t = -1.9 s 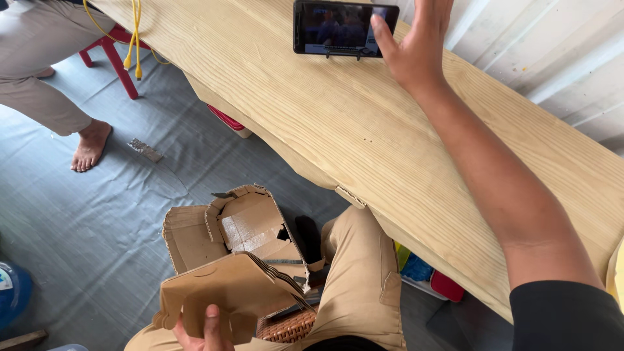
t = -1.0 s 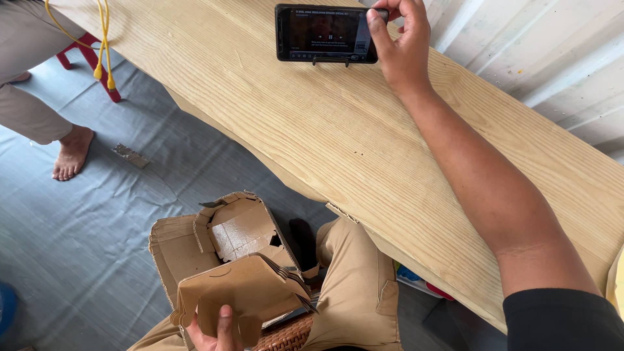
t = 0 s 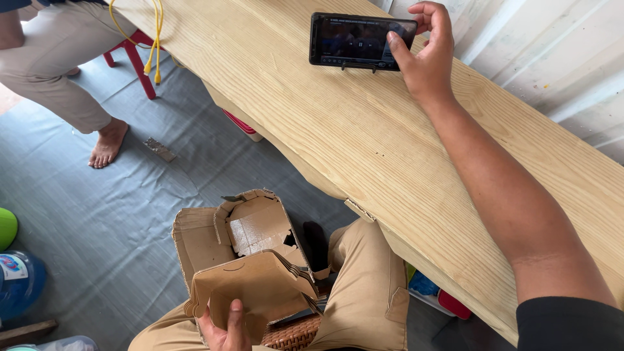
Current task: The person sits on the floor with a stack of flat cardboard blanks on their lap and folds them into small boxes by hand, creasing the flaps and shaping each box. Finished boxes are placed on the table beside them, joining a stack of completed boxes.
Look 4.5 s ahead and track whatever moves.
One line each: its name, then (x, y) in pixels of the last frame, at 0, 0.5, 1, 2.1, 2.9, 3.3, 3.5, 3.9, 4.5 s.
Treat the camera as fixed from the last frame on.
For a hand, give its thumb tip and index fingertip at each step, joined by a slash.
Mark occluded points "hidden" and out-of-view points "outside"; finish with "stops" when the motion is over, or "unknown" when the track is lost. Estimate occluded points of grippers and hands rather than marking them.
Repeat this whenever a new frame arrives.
stack of flat cardboard blanks: (251, 291) (250, 294) (254, 289) (299, 234) (320, 196) (304, 188) (298, 193) (290, 195) (284, 200)
left hand: (236, 302)/(214, 281) (235, 306)/(212, 292) (229, 305)/(202, 278) (270, 326)/(240, 263) outside stops
right hand: (389, 39)/(411, 13) (400, 27)/(423, 1) (378, 62)/(380, 44) (308, 170)/(307, 164) (318, 154)/(314, 150) (319, 162)/(315, 153) (312, 166)/(305, 150) (305, 164)/(299, 153) (290, 164)/(283, 153)

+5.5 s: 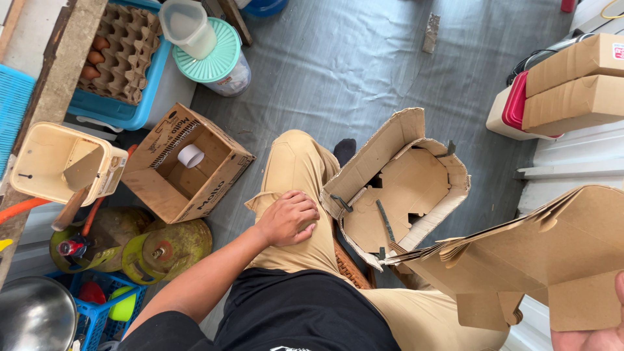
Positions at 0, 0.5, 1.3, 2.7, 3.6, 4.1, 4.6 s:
stack of flat cardboard blanks: (527, 255) (454, 236) (421, 203) (396, 209) (384, 209) (393, 200) (393, 200)
single cardboard box blank: hidden hidden hidden hidden (383, 211) (409, 218) (420, 253)
left hand: (312, 226)/(315, 219) (322, 233)/(328, 213) (372, 266)/(374, 235) (359, 229)/(356, 196) (359, 228)/(358, 223) (355, 258)/(371, 238) (347, 260)/(343, 249)
right hand: (616, 270)/(599, 236) (554, 278)/(544, 254) (581, 284)/(544, 237) unknown

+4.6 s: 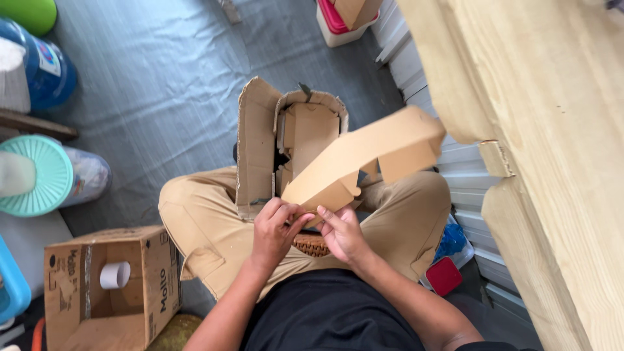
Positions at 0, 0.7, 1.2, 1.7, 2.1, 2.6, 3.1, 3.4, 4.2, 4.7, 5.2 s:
single cardboard box blank: (356, 161) (366, 168) (367, 169) (363, 168) (358, 179) (321, 195) (340, 217) (338, 214) (344, 221) (338, 221) (331, 223)
left hand: (310, 216)/(299, 211) (311, 205)/(303, 207) (320, 202)/(310, 203) (322, 203)/(308, 163) (308, 230)/(311, 189) (333, 231)/(333, 203) (328, 256)/(331, 246) (325, 251)/(331, 244) (332, 252)/(328, 245) (327, 258)/(320, 243) (321, 268)/(315, 258)
right hand: (322, 208)/(317, 196) (326, 204)/(322, 191) (333, 201)/(328, 189) (331, 202)/(319, 189) (322, 209)/(313, 193) (340, 240)/(329, 230) (339, 242)/(331, 245) (339, 242)/(332, 246) (332, 243)/(323, 240) (329, 244)/(318, 241) (325, 253)/(314, 257)

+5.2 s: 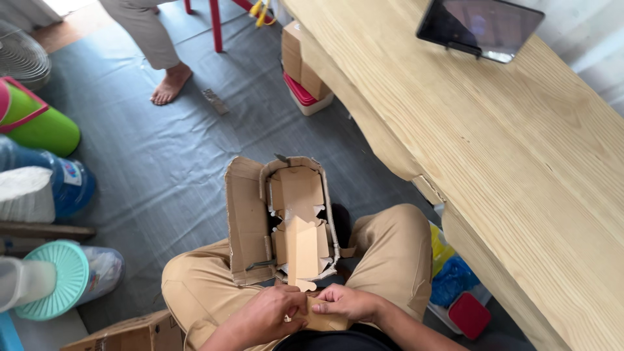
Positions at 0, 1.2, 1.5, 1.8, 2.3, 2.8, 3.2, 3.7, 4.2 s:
single cardboard box blank: (312, 278) (331, 253) (320, 257) (339, 269) (337, 289) (334, 290) (335, 285) (340, 283) (342, 286)
left hand: (305, 325)/(298, 315) (323, 298)/(307, 261) (319, 286)/(288, 235) (299, 271)/(301, 255) (305, 303)/(308, 279) (305, 306)/(293, 284) (308, 307)/(291, 288) (312, 311)/(300, 289) (306, 305)/(301, 288)
right hand: (313, 309)/(305, 316) (329, 279)/(317, 273) (327, 278)/(305, 253) (324, 310)/(319, 302) (321, 304)/(314, 307) (323, 307)/(318, 308) (324, 306)/(320, 308) (324, 309)/(318, 307) (307, 311)/(299, 305)

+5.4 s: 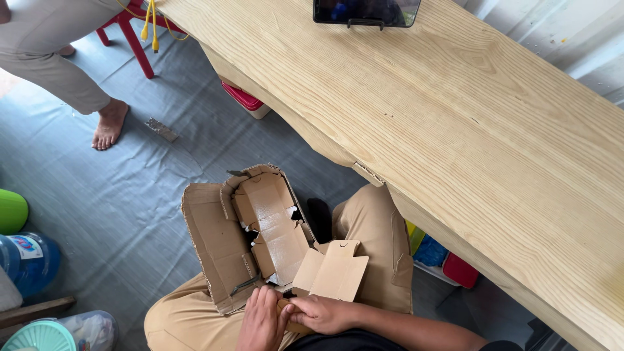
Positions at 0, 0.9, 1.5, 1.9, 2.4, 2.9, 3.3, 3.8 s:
single cardboard box blank: (320, 281) (314, 277) (322, 283) (322, 284) (261, 253) (281, 248) (280, 233) (267, 244)
left hand: (291, 306)/(279, 298) (292, 294)/(287, 273) (287, 311)/(279, 308) (281, 301)/(272, 294) (277, 293)/(260, 286) (266, 295)/(265, 285) (270, 298)/(265, 287) (265, 292)/(254, 292)
right hand: (288, 319)/(291, 315) (300, 296)/(297, 305) (294, 325)/(303, 321) (296, 318)/(298, 316) (280, 275)/(270, 264) (292, 261)/(284, 250) (296, 258)/(289, 247) (285, 283)/(275, 271)

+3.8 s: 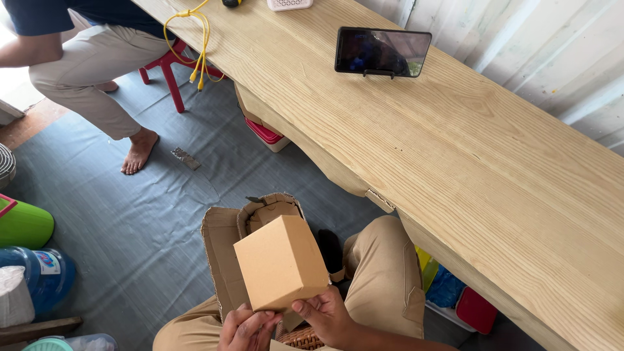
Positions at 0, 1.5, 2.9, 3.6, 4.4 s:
single cardboard box blank: (282, 266) (281, 286) (295, 275) (288, 284) (314, 262)
left hand: (278, 314)/(268, 312) (277, 325)/(241, 275) (296, 295)/(269, 267) (264, 314)/(234, 263) (293, 293)/(300, 280)
right hand: (298, 305)/(288, 293) (302, 307)/(291, 290) (313, 285)/(301, 279) (311, 332)/(305, 315) (304, 291)/(298, 284)

